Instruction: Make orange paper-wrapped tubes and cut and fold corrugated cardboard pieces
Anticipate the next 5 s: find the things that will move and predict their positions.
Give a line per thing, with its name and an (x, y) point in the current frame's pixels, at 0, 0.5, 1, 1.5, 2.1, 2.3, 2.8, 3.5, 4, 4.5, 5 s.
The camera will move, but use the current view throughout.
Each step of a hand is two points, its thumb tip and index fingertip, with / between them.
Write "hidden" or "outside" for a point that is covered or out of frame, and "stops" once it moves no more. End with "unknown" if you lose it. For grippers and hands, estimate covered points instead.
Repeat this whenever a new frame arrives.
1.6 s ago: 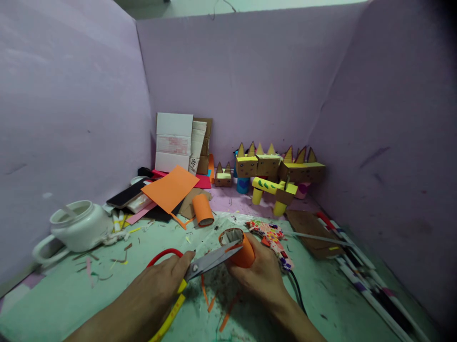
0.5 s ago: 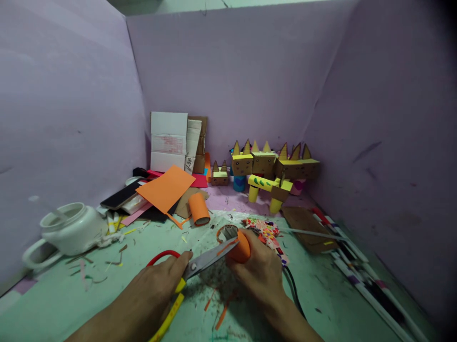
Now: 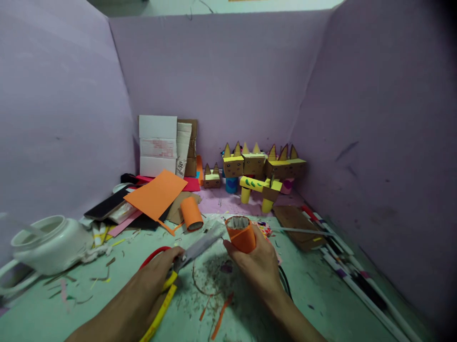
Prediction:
scissors with red and yellow handles: (179, 262) (211, 236) (203, 234) (193, 231) (201, 243) (201, 244) (194, 238) (183, 229) (177, 222) (181, 225) (145, 202)
orange paper-wrapped tube: (241, 235) (228, 242) (224, 248) (245, 231) (239, 236) (239, 235) (239, 237) (235, 240) (225, 255) (220, 260) (220, 261)
left hand: (177, 277)/(185, 253) (229, 251)/(215, 225) (222, 254)/(214, 229) (187, 239)/(201, 222) (184, 252)/(207, 233) (185, 252)/(206, 235) unknown
right hand: (230, 241)/(235, 234) (222, 255)/(224, 233) (211, 267)/(208, 240) (237, 248)/(237, 238) (233, 249)/(229, 232) (235, 249)/(230, 231) (237, 252)/(230, 233) (227, 260)/(225, 242) (224, 281)/(216, 258) (210, 291)/(207, 250) (223, 218)/(224, 209)

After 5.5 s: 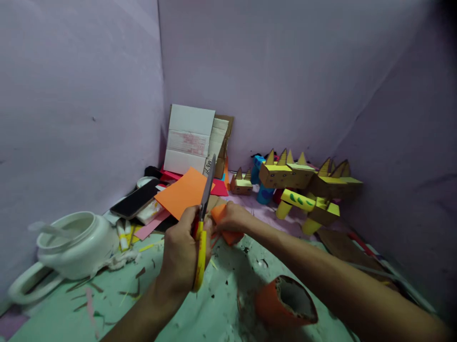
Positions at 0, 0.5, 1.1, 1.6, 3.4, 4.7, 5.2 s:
scissors with red and yellow handles: (202, 218) (220, 235) (218, 222) (210, 236) (244, 270) stops
orange paper-wrapped tube: (284, 305) (284, 305) (284, 305) (284, 305) (280, 301) (276, 281) (267, 275)
orange paper-wrapped tube: (228, 225) (305, 241) (353, 315) (330, 316) (323, 313) (306, 289) (290, 281)
left hand: (208, 221)/(207, 216) (217, 234)/(214, 226) (218, 225)/(208, 221) (207, 243)/(200, 221) (286, 328)/(289, 306) (292, 283)/(281, 275) (277, 267)/(269, 276)
right hand: (213, 231)/(219, 217) (303, 262)/(290, 221) outside/(325, 280) outside/(310, 292) (315, 341)/(304, 294) (294, 265)/(276, 266) (280, 252)/(265, 252)

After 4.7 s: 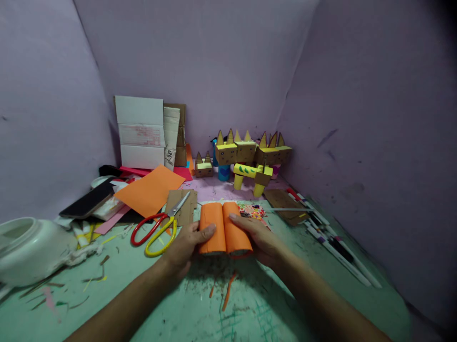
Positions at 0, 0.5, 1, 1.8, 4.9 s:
orange paper-wrapped tube: (212, 229) (208, 228) (202, 211) (206, 215) (210, 171)
orange paper-wrapped tube: (236, 229) (231, 229) (242, 219) (232, 220) (269, 229)
left hand: (220, 225)/(222, 226) (216, 220)/(214, 230) (204, 208)/(196, 205) (205, 212)/(201, 211) (209, 169)/(207, 168)
right hand: (228, 215)/(220, 221) (224, 211)/(215, 215) (239, 202)/(229, 204) (233, 208)/(230, 210) (265, 230)/(269, 215)

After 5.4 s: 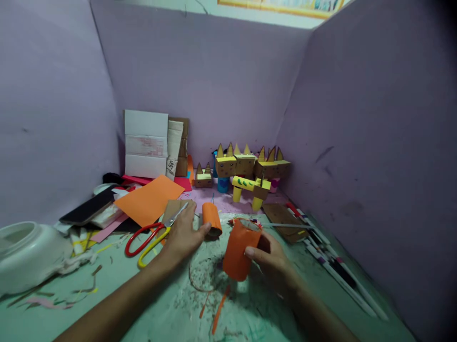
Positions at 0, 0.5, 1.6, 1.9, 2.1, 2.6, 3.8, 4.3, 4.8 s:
orange paper-wrapped tube: (241, 249) (231, 231) (219, 235) (218, 233) (219, 233) (214, 235) (218, 241) (213, 246) (209, 247)
right hand: (248, 248)/(240, 227) (237, 241)/(236, 224) (227, 244)/(226, 241) (233, 241)/(226, 244) (231, 240)/(228, 243) (257, 219)/(227, 244) (238, 232)/(236, 245) (229, 239)/(226, 253) (234, 234)/(231, 236)

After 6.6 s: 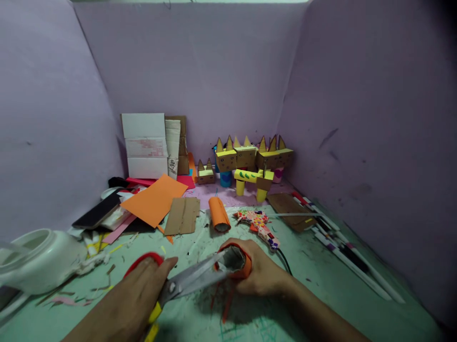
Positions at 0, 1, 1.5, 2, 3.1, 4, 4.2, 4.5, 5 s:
scissors with red and yellow handles: (168, 290) (175, 296) (176, 297) (179, 297) (187, 294) (196, 285) (196, 286) (195, 286) (182, 293)
orange paper-wrapped tube: (236, 260) (232, 268) (232, 266) (232, 264) (233, 256) (236, 245) (236, 246) (236, 245) (232, 256)
left hand: (143, 306)/(173, 263) (140, 299)/(183, 273) (146, 306)/(184, 277) (150, 298)/(180, 286) (157, 307)/(182, 295) (169, 306)/(191, 286) (167, 306)/(189, 295) (168, 298)/(183, 302) (163, 301)/(181, 298)
right hand: (231, 291)/(219, 266) (238, 297)/(214, 276) (232, 299)/(216, 277) (233, 301)/(217, 280) (231, 281)/(219, 264) (231, 259)/(222, 240) (231, 260)/(224, 243) (231, 260)/(223, 239) (229, 282)/(221, 266)

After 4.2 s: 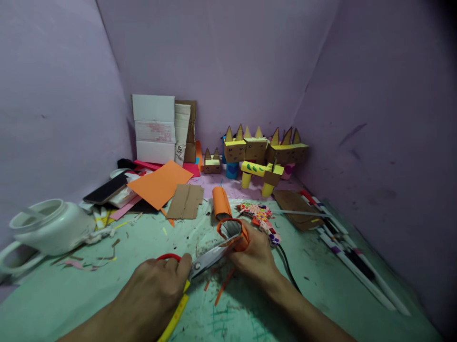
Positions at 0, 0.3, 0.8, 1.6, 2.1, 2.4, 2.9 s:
scissors with red and yellow handles: (193, 268) (192, 267) (180, 272) (188, 273) (190, 273) (190, 273) (191, 269)
orange paper-wrapped tube: (236, 236) (236, 235) (231, 244) (233, 243) (232, 240) (232, 238) (234, 236)
left hand: (164, 282)/(185, 274) (166, 275)/(180, 281) (161, 277)/(178, 276) (163, 282)/(181, 283) (166, 288)/(185, 277) (165, 285)/(184, 284) (171, 284)/(188, 282)
right hand: (229, 248)/(224, 232) (230, 248)/(224, 228) (225, 268)/(219, 253) (223, 264)/(220, 247) (226, 258)/(219, 240) (229, 255)/(222, 236) (232, 248)/(225, 231)

